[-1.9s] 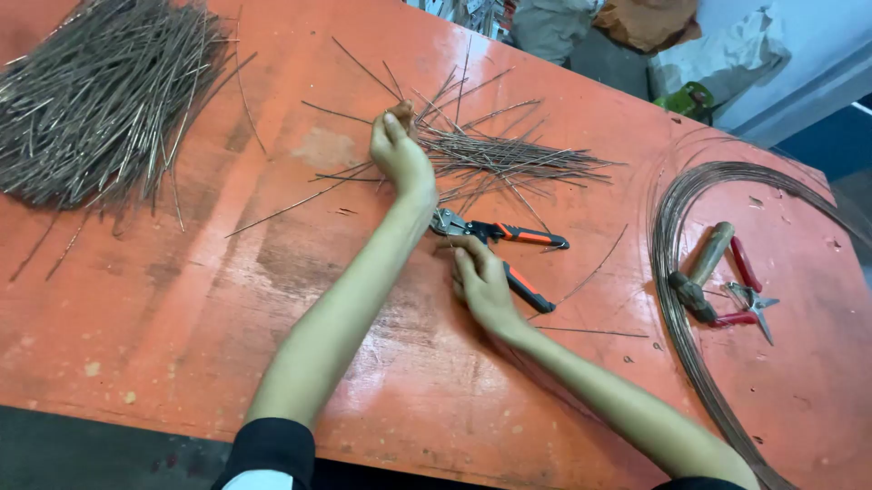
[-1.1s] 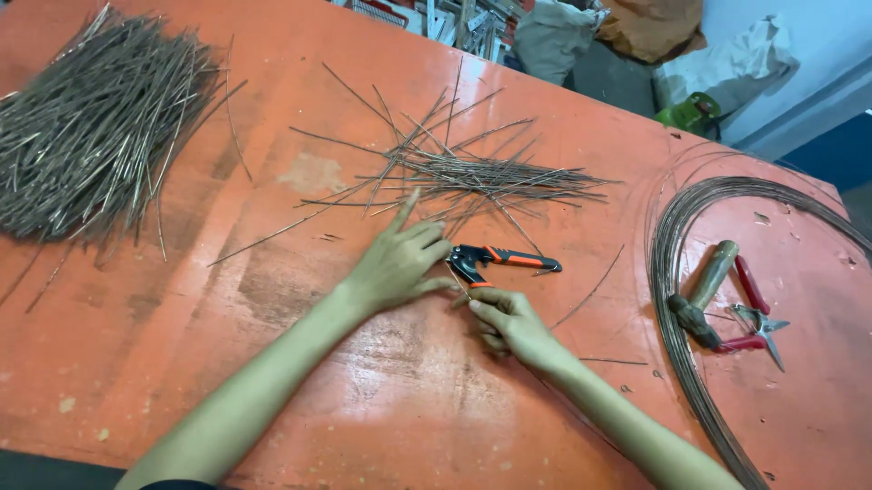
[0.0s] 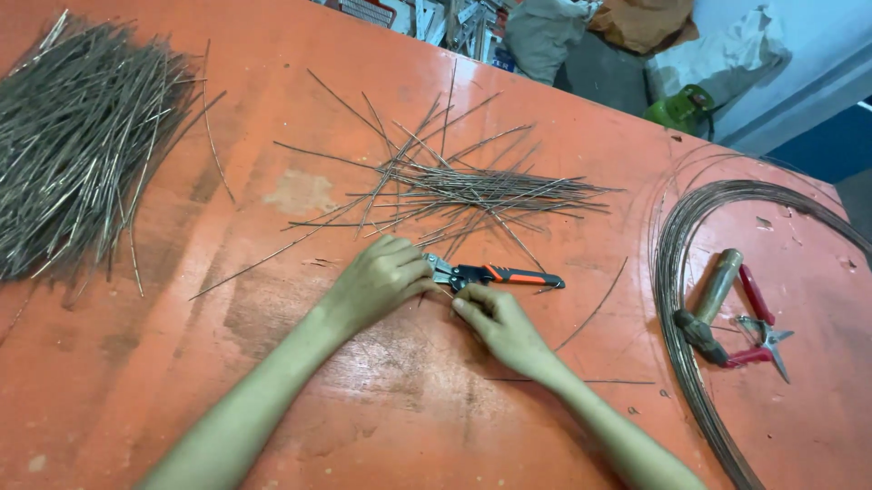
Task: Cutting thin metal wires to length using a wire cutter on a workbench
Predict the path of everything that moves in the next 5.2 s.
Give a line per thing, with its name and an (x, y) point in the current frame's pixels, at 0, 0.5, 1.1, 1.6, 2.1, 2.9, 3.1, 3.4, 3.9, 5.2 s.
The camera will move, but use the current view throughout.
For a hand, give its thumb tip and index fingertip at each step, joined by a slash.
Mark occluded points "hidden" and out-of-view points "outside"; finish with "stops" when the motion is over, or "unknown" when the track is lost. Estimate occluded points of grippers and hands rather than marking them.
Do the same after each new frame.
long thin wire strand: (450, 294) (450, 288) (461, 279) (460, 282) (471, 275) (463, 280) (463, 288) (470, 319) (441, 327) (446, 316)
left hand: (442, 283)/(424, 277) (433, 267)/(419, 264) (428, 249)/(428, 254) (416, 242)/(429, 239) (413, 234)/(419, 213) (422, 230)/(389, 229) (421, 235)/(411, 205) (474, 315)/(476, 288) (403, 304)/(389, 288) (386, 253)/(373, 231)
right hand: (455, 302)/(450, 311) (459, 302)/(451, 303) (474, 287)/(465, 291) (471, 291)/(464, 294) (478, 287)/(471, 295) (476, 292)/(466, 297) (470, 293)/(460, 297) (458, 324)/(451, 305) (460, 355)/(448, 338) (455, 347)/(442, 319)

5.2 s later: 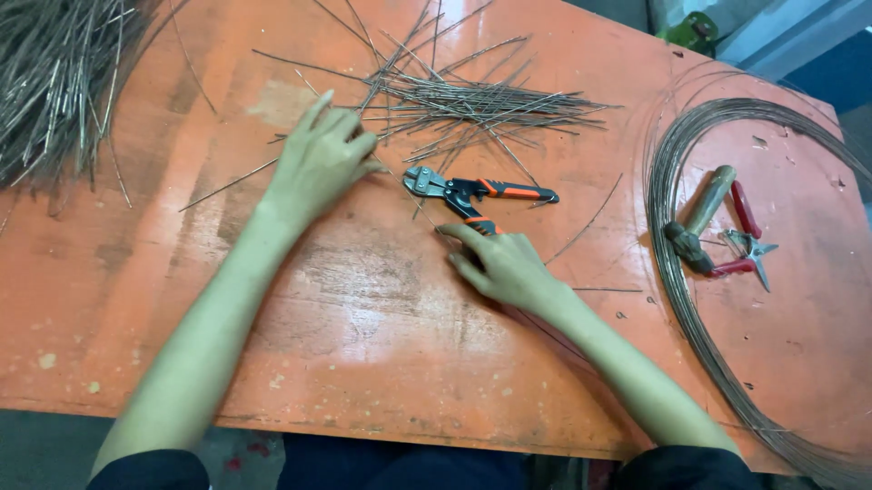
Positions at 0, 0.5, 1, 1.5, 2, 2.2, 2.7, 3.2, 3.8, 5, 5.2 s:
long thin wire strand: (443, 229) (431, 232) (428, 233) (427, 237) (430, 245) (429, 243) (426, 234) (430, 219) (420, 230) stops
left hand: (380, 168)/(365, 144) (429, 219)/(430, 136) (422, 219)/(429, 124) (421, 218)/(428, 123) (421, 221)/(425, 133) (420, 224)/(424, 140) (416, 220)/(422, 119) (421, 209)/(401, 142) (417, 229)/(435, 115) (415, 229)/(394, 155) (420, 224)/(391, 162)
right hand: (451, 257)/(439, 231) (440, 250)/(439, 242) (455, 269)/(438, 245) (452, 272)/(437, 250) (451, 279)/(440, 255) (452, 277)/(438, 256) (456, 275)/(443, 252) (439, 241)/(435, 228) (431, 250)/(429, 243) (432, 250)/(437, 247) (436, 248)/(437, 243)

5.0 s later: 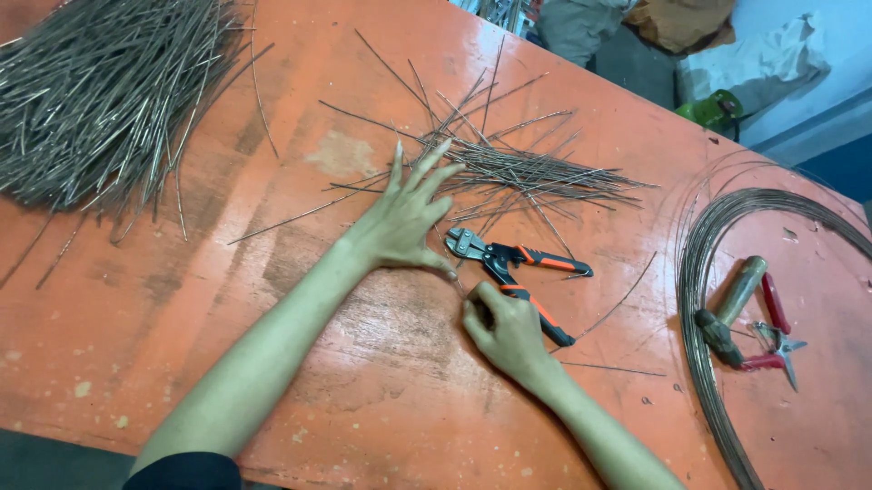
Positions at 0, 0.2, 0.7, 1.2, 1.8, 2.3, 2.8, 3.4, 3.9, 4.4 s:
orange and black wire cutter: (503, 260) (503, 260) (501, 258) (524, 254) (532, 259) (522, 261) (532, 259) (532, 259) (531, 260) (548, 239)
long thin wire strand: (462, 291) (464, 289) (475, 307) (480, 317) (471, 309) (470, 305) (503, 295) (487, 302) (479, 314) (471, 325)
left hand: (454, 286)/(443, 213) (460, 282)/(439, 219) (464, 275)/(440, 217) (459, 264)/(430, 212) (442, 248)/(413, 196) (447, 257)/(427, 202) (458, 232)/(443, 194) (483, 251)/(484, 246) (476, 251)/(487, 244) (464, 247)/(477, 242)
right hand: (466, 307)/(471, 304) (470, 306)/(472, 300) (507, 308)/(527, 240) (545, 282)/(542, 251) (544, 290)/(532, 258) (499, 295)/(521, 244) (491, 269)/(486, 275) (486, 300)/(487, 308) (546, 314)/(574, 255) (578, 278)/(572, 268)

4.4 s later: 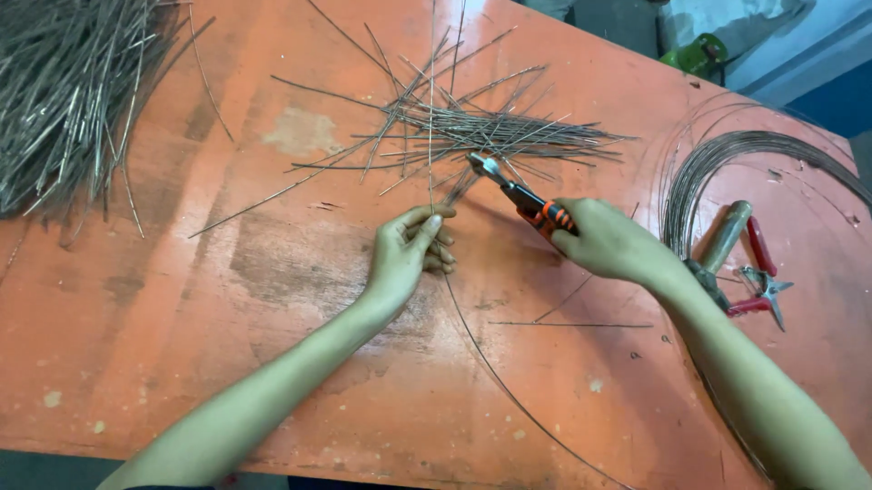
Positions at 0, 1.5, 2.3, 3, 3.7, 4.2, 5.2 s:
orange and black wire cutter: (526, 201) (499, 212) (495, 223) (501, 227) stops
long thin wire strand: (452, 297) (464, 316) (456, 354) (481, 334) (486, 279) (601, 306) (725, 364)
left hand: (438, 218)/(451, 212) (446, 238)/(447, 230) (437, 242)/(439, 236) (439, 233)/(429, 231) (468, 230)/(459, 223) (574, 297)/(606, 256) (709, 305)/(711, 302)
right hand: (559, 239)/(553, 230) (536, 236)/(534, 219) (524, 244)/(532, 239) (499, 277)/(543, 219) (515, 315)/(501, 286) (617, 347)/(610, 321) (737, 357)/(732, 341)

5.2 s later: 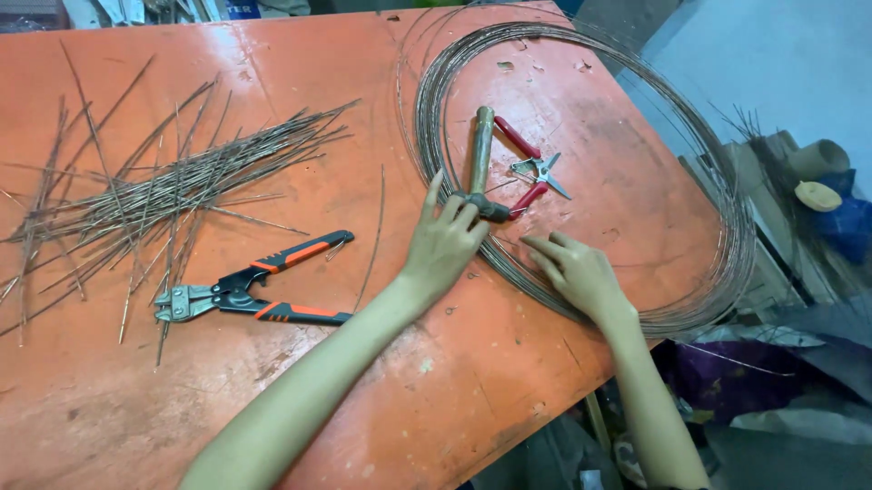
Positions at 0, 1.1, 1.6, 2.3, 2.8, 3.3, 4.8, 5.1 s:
long thin wire strand: (525, 269) (510, 278) (479, 261) (441, 260) (568, 259) (583, 255) (560, 257) (561, 259)
left hand: (484, 228)/(481, 225) (484, 253)/(466, 232) (451, 246)/(439, 246) (419, 256)/(402, 245) (435, 263)/(426, 262) (433, 248)/(414, 237) (429, 220)/(433, 204) (434, 210)/(433, 212)
right hand: (531, 257)/(524, 243) (505, 270)/(522, 256) (489, 270)/(495, 257) (472, 254)/(458, 256) (509, 259)/(516, 251) (501, 261)/(510, 255) (514, 259)/(520, 248) (520, 267)/(538, 249)

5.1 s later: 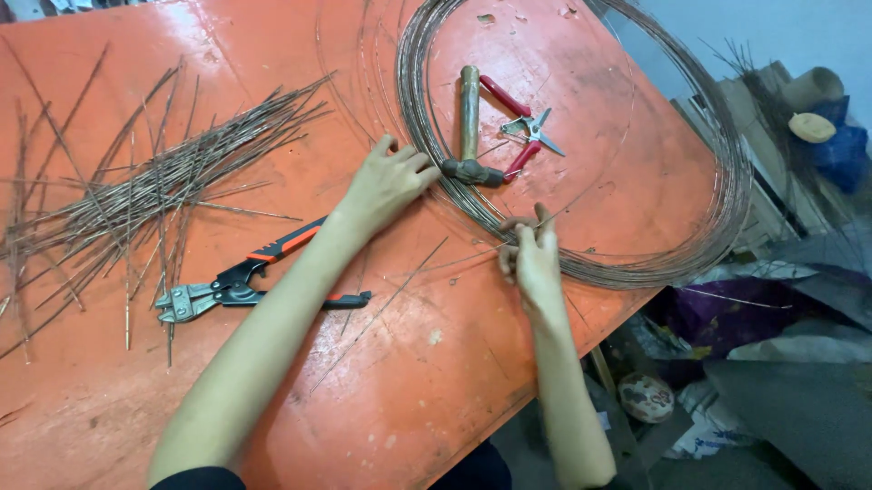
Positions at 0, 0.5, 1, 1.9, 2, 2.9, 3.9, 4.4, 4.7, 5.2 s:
long thin wire strand: (561, 214) (572, 208) (571, 191) (572, 202) (571, 203) (438, 216) (384, 251) (298, 270) (260, 294) (248, 326)
wooden-handled hammer: (470, 135) (470, 135) (470, 132) (482, 153) (478, 153) (472, 158) (471, 174) stops
left hand: (428, 175)/(428, 177) (427, 173)/(429, 177) (426, 199)/(427, 184) (426, 197)/(438, 167) (427, 197)/(438, 168) (412, 199)/(407, 194) (321, 240)/(286, 221) (275, 269)/(233, 253) (247, 296)/(214, 296) (258, 330)/(208, 322)
right hand: (521, 226)/(538, 206) (537, 231)/(548, 200) (471, 194)/(480, 145) (473, 199)/(465, 178) (470, 202)/(461, 180) (456, 217)/(456, 182) (416, 263)/(410, 257) (314, 280)/(306, 273) (267, 309)/(270, 295) (254, 347)/(244, 328)

